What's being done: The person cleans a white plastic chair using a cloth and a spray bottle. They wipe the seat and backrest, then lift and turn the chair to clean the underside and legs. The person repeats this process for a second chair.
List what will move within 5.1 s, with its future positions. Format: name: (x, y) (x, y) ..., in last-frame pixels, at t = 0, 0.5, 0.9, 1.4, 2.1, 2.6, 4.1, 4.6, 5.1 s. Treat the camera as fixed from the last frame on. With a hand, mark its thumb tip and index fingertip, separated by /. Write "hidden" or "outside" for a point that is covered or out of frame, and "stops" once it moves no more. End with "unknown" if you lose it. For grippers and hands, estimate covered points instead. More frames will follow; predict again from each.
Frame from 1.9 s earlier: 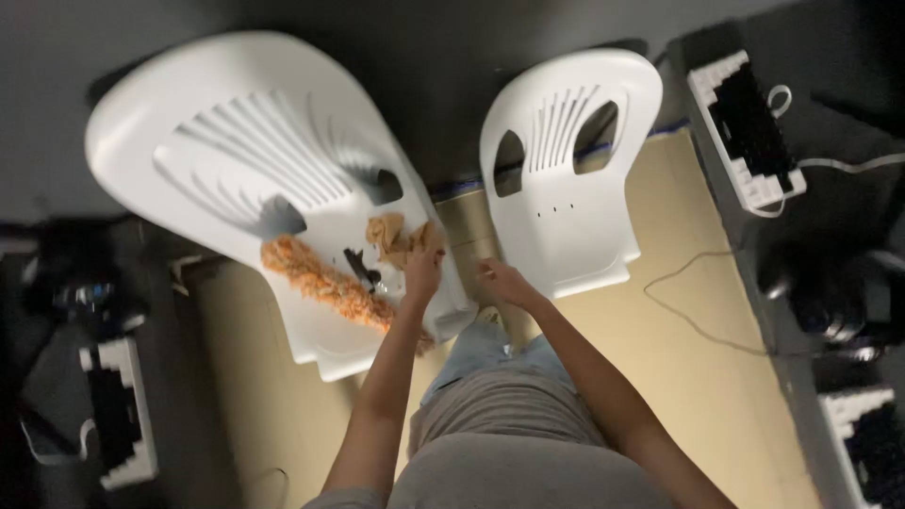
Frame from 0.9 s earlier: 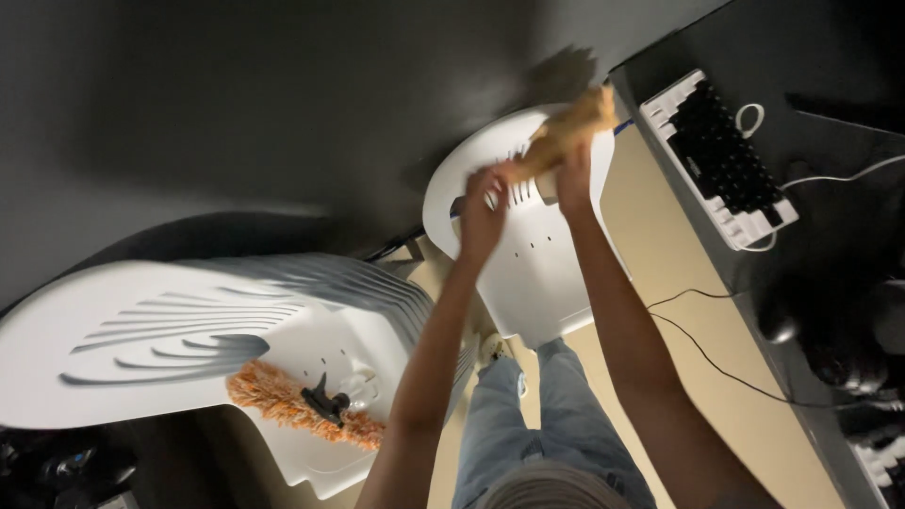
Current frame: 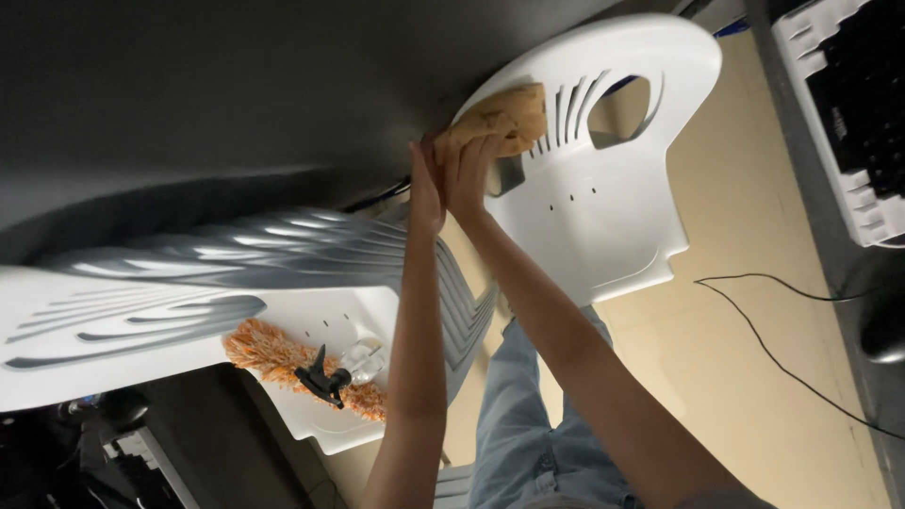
tan cleaning cloth: (498, 122) (492, 191) (573, 188) (520, 200) (561, 206) (607, 218) (507, 124) (628, 93) (663, 133)
left hand: (411, 146)/(436, 129) (472, 220)/(477, 213) (542, 240)/(512, 223) (510, 233)/(493, 228) (547, 266)/(525, 246) (558, 270)/(545, 239) (531, 183)/(480, 151) (626, 154)/(631, 98) (636, 185)/(655, 135)
right hand: (452, 144)/(484, 125) (477, 222)/(474, 202) (543, 220)/(574, 177) (491, 234)/(510, 198) (533, 241)/(536, 219) (593, 245)/(606, 227) (486, 154)/(481, 117) (586, 113)/(601, 84) (622, 150)/(629, 121)

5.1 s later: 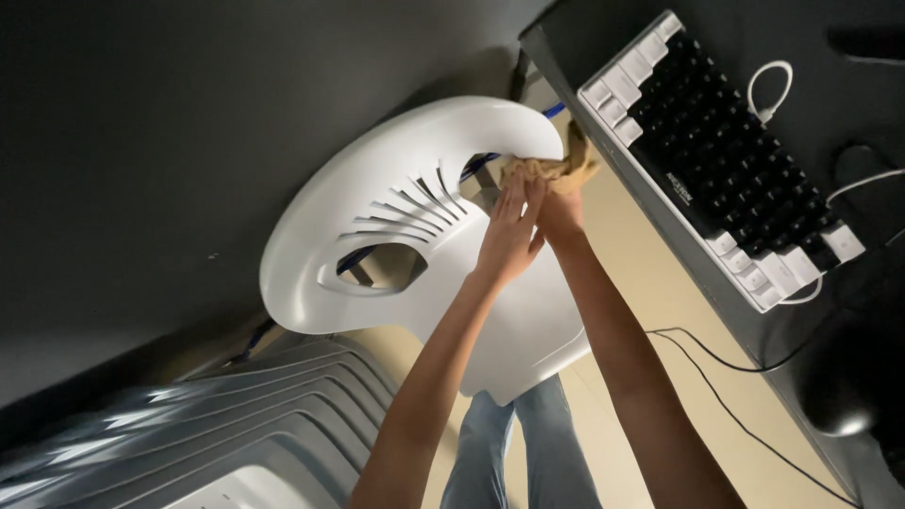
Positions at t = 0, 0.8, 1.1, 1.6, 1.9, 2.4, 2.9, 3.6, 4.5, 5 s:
tan cleaning cloth: (557, 170) (507, 244) (426, 330) (323, 475) (280, 507) outside stops
white plastic chair: (460, 238) (460, 238) (460, 238) (460, 238) (460, 238) (460, 238) (448, 241) (440, 239) (445, 244) (439, 248)
left hand: (542, 230)/(540, 178) (481, 311)/(451, 278) (434, 357)/(389, 334) outside outside (417, 399)/(410, 382) (455, 349)/(410, 343) (441, 338)/(431, 340) (436, 345)/(426, 346) (427, 349)/(418, 351)
right hand: (529, 192)/(525, 163) (478, 272)/(479, 269) (431, 346)/(426, 341) (319, 508)/(305, 482) outside (448, 369)/(443, 345) (552, 284)/(576, 251) (534, 269)/(562, 244) (535, 286)/(550, 266) (529, 291)/(548, 251)

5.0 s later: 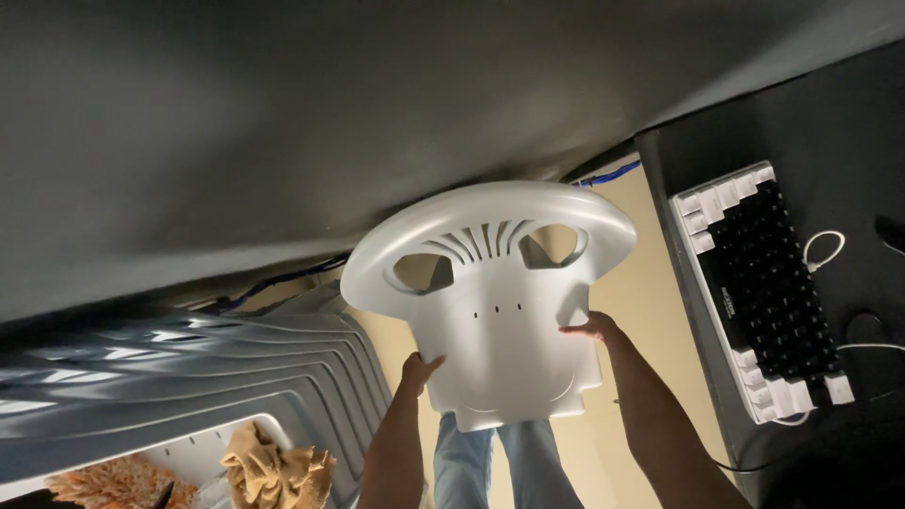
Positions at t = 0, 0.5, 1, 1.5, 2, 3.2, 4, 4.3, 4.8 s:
white plastic chair: (489, 266) (490, 265) (491, 272) (493, 283) (504, 352) outside outside outside outside
left hand: (447, 356)/(434, 354) (451, 350)/(437, 337) (453, 359)/(440, 341) (447, 380)/(434, 359) (427, 493)/(387, 459) outside outside outside outside
right hand: (559, 334)/(584, 302) (558, 336)/(574, 308) (561, 343)/(574, 310) (572, 357)/(587, 322) (638, 463)/(644, 420) outside outside outside outside

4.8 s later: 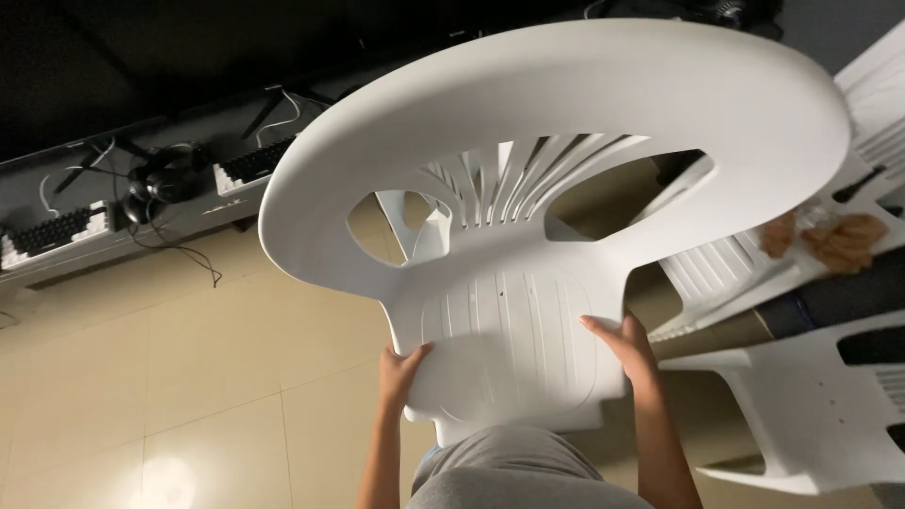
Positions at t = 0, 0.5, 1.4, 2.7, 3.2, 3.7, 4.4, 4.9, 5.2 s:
white plastic chair: (498, 238) (463, 218) (448, 185) (467, 208) stops
white plastic chair: (865, 396) (865, 396) (865, 396) (865, 396) (865, 396) (865, 396) (865, 396) (836, 395) (832, 397)
left hand: (429, 346)/(421, 341) (409, 318)/(407, 316) (420, 253)/(413, 265) (456, 324)/(438, 307) (521, 379)/(518, 371) (696, 391)/(695, 388) (865, 394)/(856, 380) outside outside/(902, 304)
right hand: (586, 322)/(592, 312) (551, 285)/(560, 291) (516, 221)/(521, 223) (516, 310)/(531, 288) (600, 387)/(617, 379) (761, 485)/(762, 485) outside outside outside

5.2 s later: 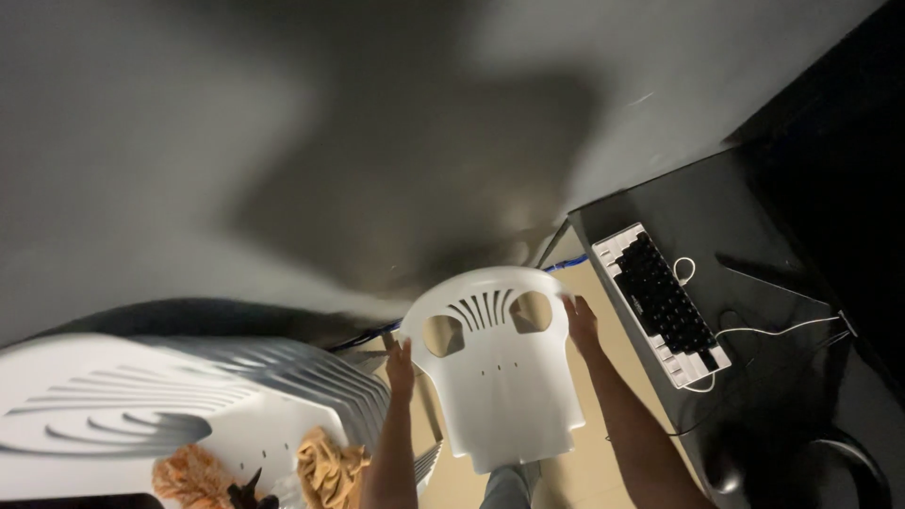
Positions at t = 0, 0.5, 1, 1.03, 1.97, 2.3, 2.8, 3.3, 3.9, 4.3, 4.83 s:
white plastic chair: (491, 336) (506, 373) (523, 470) (525, 483) outside outside outside outside outside outside outside
left hand: (408, 339)/(403, 339) (421, 419)/(413, 410) outside outside outside outside unknown
right hand: (561, 298)/(563, 300) (613, 389)/(615, 393) outside outside outside outside outside unknown

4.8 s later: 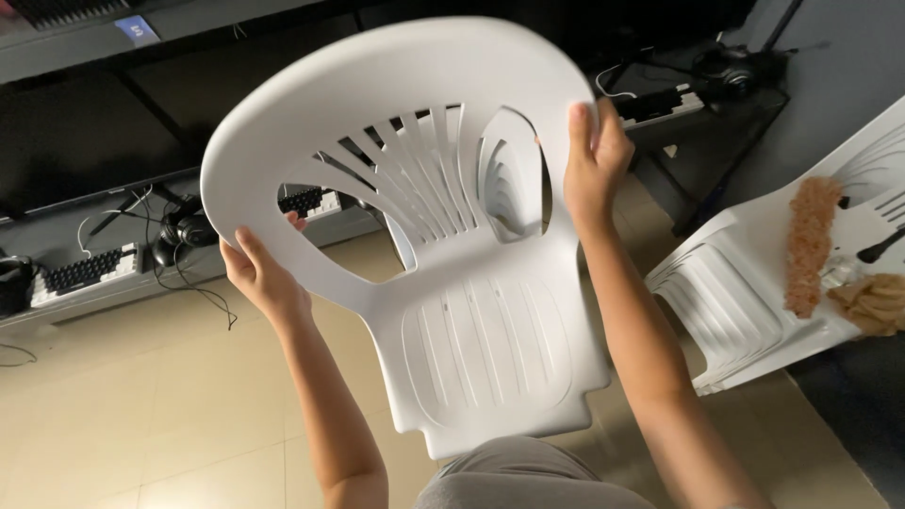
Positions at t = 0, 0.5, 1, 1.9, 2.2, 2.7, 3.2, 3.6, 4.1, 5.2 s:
tan cleaning cloth: (871, 303) (871, 303) (871, 303) (871, 303) (884, 307) (873, 242) (653, 187) (510, 165) (462, 102) (380, 204)
white plastic chair: (455, 252) (466, 231) (463, 234) (466, 242) stops
left hand: (238, 228)/(242, 210) (333, 176)/(337, 167) (361, 182)/(356, 186) (736, 275)/(739, 275) (811, 310)/(812, 312) (857, 263)/(859, 230) (644, 206)/(624, 179) (482, 164)/(476, 157) (397, 103)/(386, 95) (350, 210)/(372, 202)
right hand: (580, 104)/(575, 128) (581, 88)/(571, 97) (535, 131)/(544, 129) (790, 310)/(803, 300) (842, 331)/(844, 315) (895, 239)/outside (677, 185)/(678, 169) (543, 134)/(542, 126) (442, 97)/(457, 78) (371, 228)/(368, 215)

